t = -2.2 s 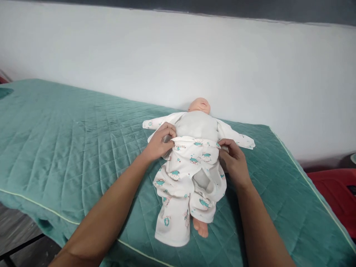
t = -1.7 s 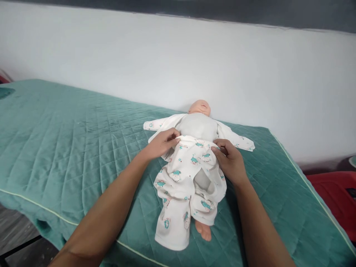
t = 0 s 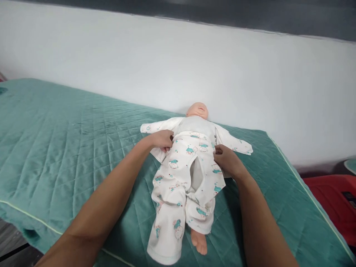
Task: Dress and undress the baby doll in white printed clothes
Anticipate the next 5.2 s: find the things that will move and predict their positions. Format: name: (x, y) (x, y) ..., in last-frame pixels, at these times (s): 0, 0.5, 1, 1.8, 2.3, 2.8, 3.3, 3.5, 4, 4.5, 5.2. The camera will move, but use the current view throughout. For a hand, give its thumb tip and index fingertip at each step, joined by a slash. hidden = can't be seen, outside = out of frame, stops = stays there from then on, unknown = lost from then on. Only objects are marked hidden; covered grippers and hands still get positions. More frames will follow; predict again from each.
white printed baby pants: (187, 185) (190, 186) (192, 187) (191, 189) (192, 189) (190, 188) (190, 188) (190, 188) (192, 179) stops
left hand: (173, 148)/(175, 144) (176, 147)/(180, 143) (178, 146)/(182, 148) (182, 137)/(182, 136) (183, 136)/(179, 138) (183, 130)/(179, 133) (187, 131)/(186, 131) (191, 136)/(189, 131) (189, 124)/(183, 126) (187, 124)/(183, 125) (179, 131)/(183, 131)
right hand: (213, 155)/(213, 152) (210, 152)/(209, 146) (211, 153)/(210, 145) (212, 143)/(213, 141) (210, 140)/(211, 147) (208, 136)/(216, 147) (207, 139)/(209, 139) (205, 141)/(210, 145) (205, 126)/(207, 132) (207, 127)/(210, 128) (217, 143)/(216, 142)

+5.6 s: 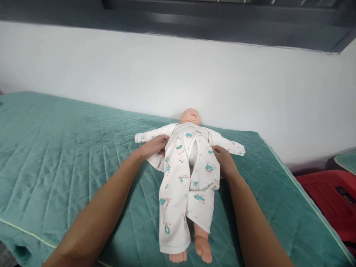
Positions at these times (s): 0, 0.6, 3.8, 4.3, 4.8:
left hand: (172, 143)/(171, 144) (171, 148)/(174, 146) (181, 144)/(184, 143) unknown
right hand: (208, 150)/(208, 153) (205, 153)/(206, 155) (199, 149)/(199, 149) stops

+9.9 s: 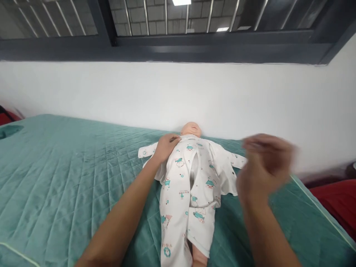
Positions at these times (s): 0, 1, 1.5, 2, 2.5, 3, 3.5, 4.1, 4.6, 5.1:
white printed baby pants: (189, 191) (189, 190) (188, 189) (188, 187) (189, 186) (186, 205) (186, 197) (184, 198) (187, 196) (188, 196)
left hand: (180, 139)/(181, 139) (182, 135)/(179, 140) (174, 145)/(177, 143) (188, 243)/(198, 234) (189, 243)/(198, 241) outside (160, 263)/(166, 260) outside/(157, 256) (147, 212)/(155, 198) (170, 193)/(176, 192)

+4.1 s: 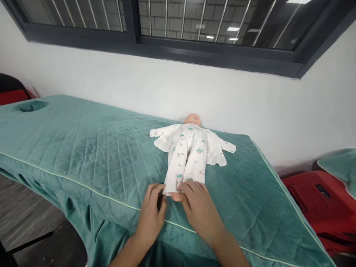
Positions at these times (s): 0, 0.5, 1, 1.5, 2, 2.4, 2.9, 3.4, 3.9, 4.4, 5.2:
left hand: (165, 196)/(168, 187) (160, 167)/(166, 160) (176, 160)/(180, 160) (184, 158)/(185, 158) (177, 160)/(181, 159) (167, 151)/(172, 148) (160, 141)/(158, 143) (192, 148)/(193, 148) (194, 120)/(196, 115) (193, 125)/(194, 125) (194, 123)/(195, 124)
right hand: (183, 192)/(177, 193) (211, 168)/(204, 159) (198, 169)/(194, 158) (198, 159)/(196, 153) unknown

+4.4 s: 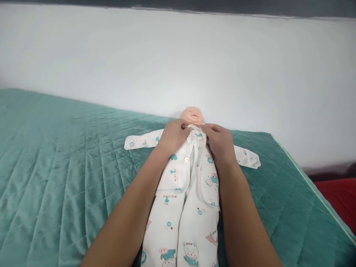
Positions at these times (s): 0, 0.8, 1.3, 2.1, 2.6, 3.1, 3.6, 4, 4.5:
left hand: (190, 128)/(192, 129) (192, 125)/(193, 126) (193, 126)/(194, 125) (187, 130)/(193, 128) (190, 128)/(194, 129) (187, 127)/(196, 126) (186, 126)/(196, 126) (186, 126)/(194, 125) (185, 138)/(190, 138)
right hand: (202, 125)/(200, 130) (198, 127)/(194, 123) (194, 130)/(193, 130) (197, 131)/(195, 133) (198, 132)/(197, 134) (200, 126)/(196, 135) (199, 125)/(194, 135) (195, 132)/(186, 132) (198, 147)/(198, 138)

